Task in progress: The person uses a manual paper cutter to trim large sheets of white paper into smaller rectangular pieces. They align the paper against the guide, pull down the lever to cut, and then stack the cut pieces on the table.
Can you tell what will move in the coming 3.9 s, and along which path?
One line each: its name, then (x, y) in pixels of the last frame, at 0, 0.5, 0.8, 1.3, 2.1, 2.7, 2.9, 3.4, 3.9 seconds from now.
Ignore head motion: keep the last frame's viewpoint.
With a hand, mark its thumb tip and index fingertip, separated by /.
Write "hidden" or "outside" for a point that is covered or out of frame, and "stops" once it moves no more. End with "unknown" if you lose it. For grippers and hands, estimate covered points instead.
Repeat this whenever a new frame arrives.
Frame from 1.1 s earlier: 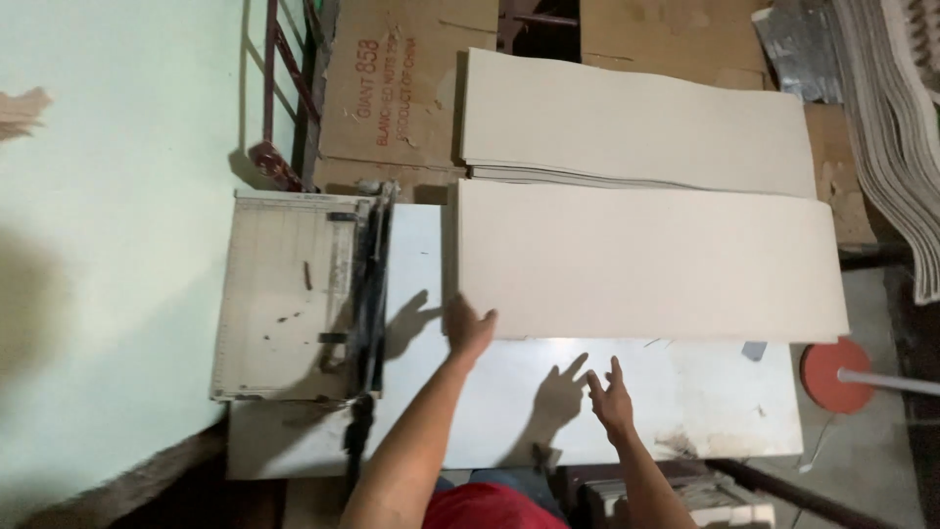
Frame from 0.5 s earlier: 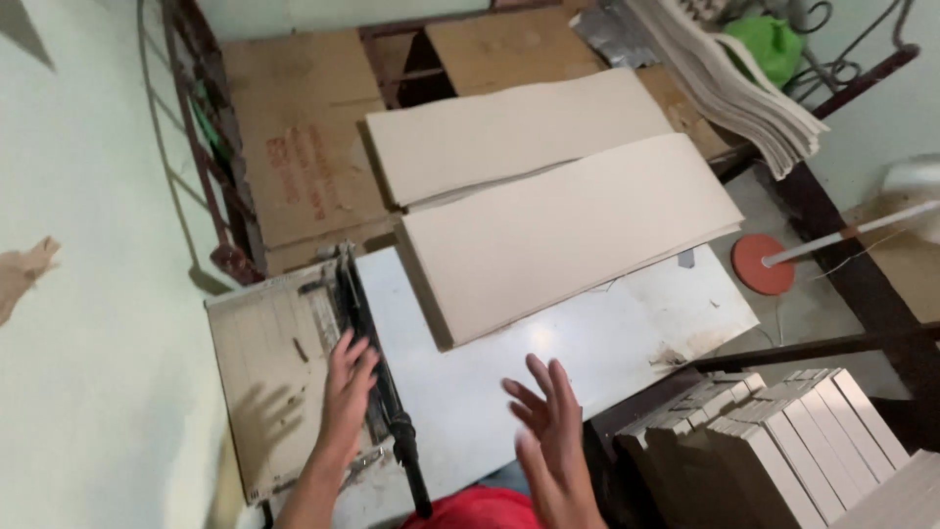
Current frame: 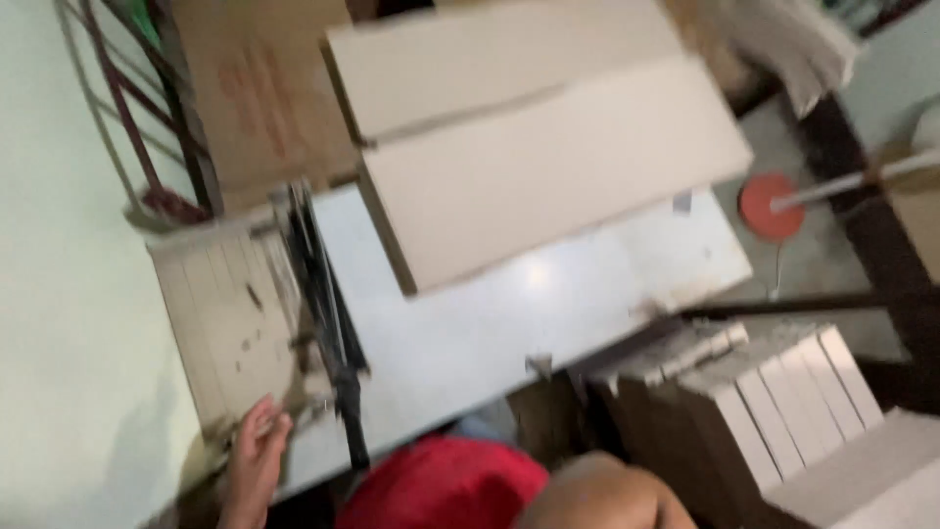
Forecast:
large white paper sheet: (555, 169) (555, 169) (555, 169) (553, 161) (577, 176) (523, 216) (512, 214) (490, 219) (496, 212)
black-handled paper cutter lever: (332, 331) (332, 331) (332, 331) (332, 331) (332, 331) (332, 331) (332, 331) (332, 331) (347, 315)
left hand: (283, 420)/(271, 399) outside (272, 457)/(281, 455) (415, 283)/(405, 276) (373, 274)/(375, 267) (293, 416)/(296, 408) (293, 377)/(291, 358) (335, 331)/(318, 279) (335, 336)/(317, 278)
right hand: (346, 438)/(342, 356) (560, 492)/(562, 480) (515, 385)/(517, 374) (477, 266)/(482, 270) (481, 278)/(489, 289) (399, 329)/(414, 341) (394, 327)/(399, 342) (391, 323)/(393, 350) (358, 413)/(368, 377)

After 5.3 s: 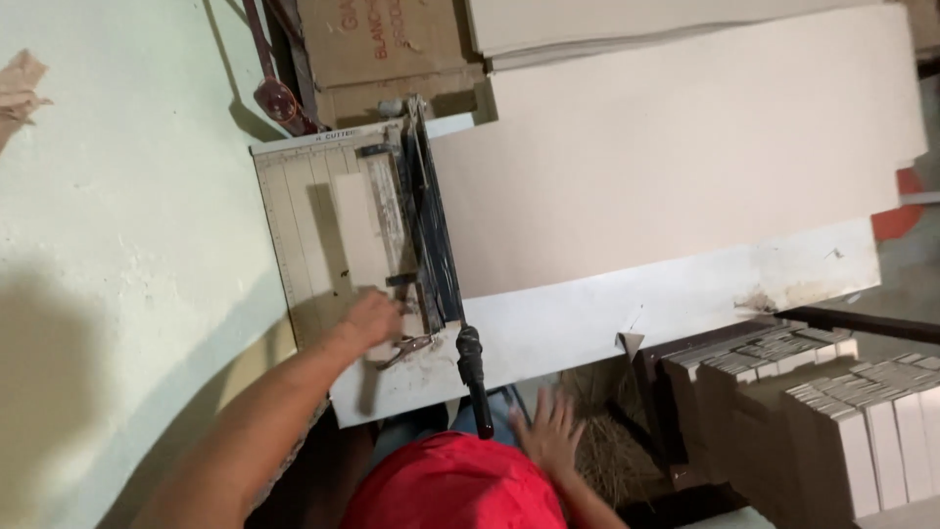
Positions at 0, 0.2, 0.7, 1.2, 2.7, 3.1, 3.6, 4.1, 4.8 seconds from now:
large white paper sheet: (668, 188) (668, 188) (637, 199) (608, 184) (605, 190) (602, 186) (600, 178) (637, 197) (607, 190)
narrow white paper strip: (361, 257) (310, 249) (295, 252) stops
left hand: (388, 329)/(376, 335) (347, 315)/(348, 312) (406, 291)/(405, 260) (432, 292)/(421, 235) (438, 290)/(422, 233) (427, 300)/(419, 234) (431, 298)/(435, 256) (363, 318)/(370, 304) (434, 299)/(421, 230)
right hand: (513, 410)/(544, 386) (546, 319)/(575, 322) (528, 300)/(531, 307) (451, 337)/(472, 307) (522, 291)/(519, 295) (422, 391)/(466, 329) (452, 367)/(481, 321) (573, 291)/(575, 308) (451, 356)/(481, 315)

